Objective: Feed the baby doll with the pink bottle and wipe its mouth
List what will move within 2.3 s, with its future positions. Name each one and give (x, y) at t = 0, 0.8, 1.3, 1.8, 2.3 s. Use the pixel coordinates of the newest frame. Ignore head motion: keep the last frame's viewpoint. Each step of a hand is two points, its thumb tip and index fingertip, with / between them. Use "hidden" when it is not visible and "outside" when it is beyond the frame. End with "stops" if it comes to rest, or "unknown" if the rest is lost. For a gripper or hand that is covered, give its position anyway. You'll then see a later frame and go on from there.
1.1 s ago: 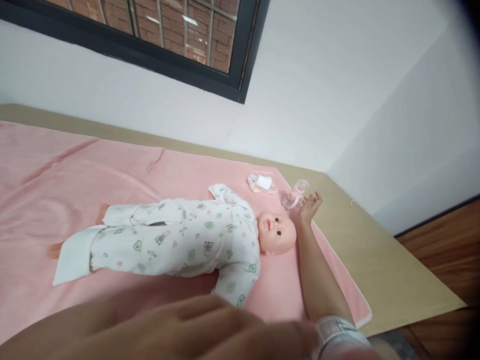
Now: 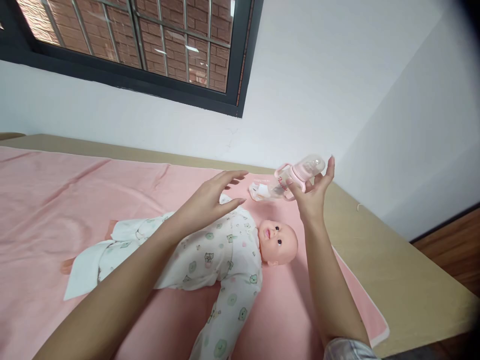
pink baby bottle: (289, 180) (241, 196) (204, 180) (177, 192) (177, 194)
clear bottle cap: (313, 165) (264, 183) (300, 180) (289, 208) (289, 209)
left hand: (247, 200)/(251, 175) (246, 206)/(252, 179) (204, 190)/(209, 170) (175, 199)/(178, 183) (176, 203)/(176, 188)
right hand: (289, 181)/(332, 159) (254, 198)/(276, 167) (292, 183)/(308, 174) (286, 210)/(296, 200) (285, 207)/(295, 202)

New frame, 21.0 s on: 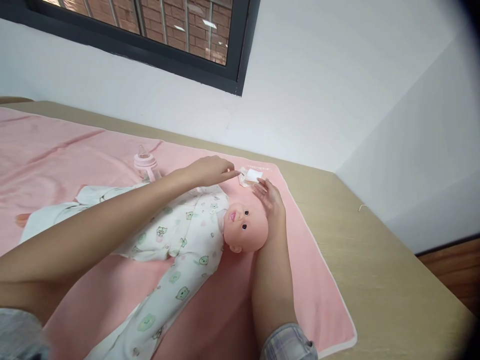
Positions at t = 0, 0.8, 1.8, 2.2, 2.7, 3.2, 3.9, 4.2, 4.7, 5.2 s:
white wipe: (253, 175) (244, 208) (227, 194) (222, 207) (230, 221) (230, 221) (230, 216) (231, 212) (236, 207) (238, 208)
left hand: (241, 171)/(230, 178) (230, 212)/(240, 190) (210, 194)/(212, 189) (217, 200)/(213, 202) (224, 216)/(227, 220) (221, 218)/(227, 223) (219, 212)/(228, 216) (217, 209)/(228, 214) (219, 205)/(231, 212) (219, 205)/(233, 214)
right hand: (265, 179)/(259, 179) (239, 207)/(243, 192) (201, 179)/(204, 148) (250, 174)/(250, 158) (249, 188)/(248, 185) (250, 184)/(249, 185) stops

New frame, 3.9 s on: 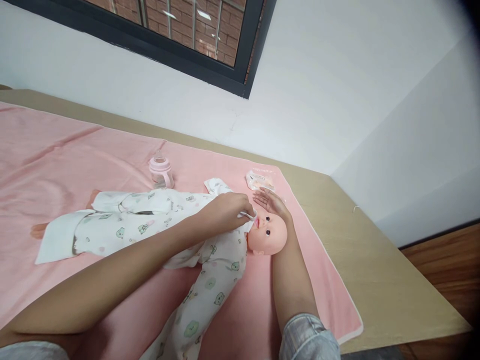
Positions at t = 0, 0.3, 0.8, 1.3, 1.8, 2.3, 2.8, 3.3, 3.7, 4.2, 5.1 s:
white wipe: (248, 220) (249, 216) (253, 211) (256, 212) (258, 216) (257, 214) (253, 223) (254, 223) (253, 221) (254, 213) (257, 211)
left hand: (245, 218)/(252, 221) (243, 215)/(252, 220) (243, 211)/(254, 218) (245, 211)/(259, 220) (248, 214)/(263, 221) (243, 213)/(260, 221) (246, 220)/(257, 229) (250, 224)/(254, 228) (249, 221)/(255, 227) (248, 215)/(254, 221) (244, 211)/(257, 217)

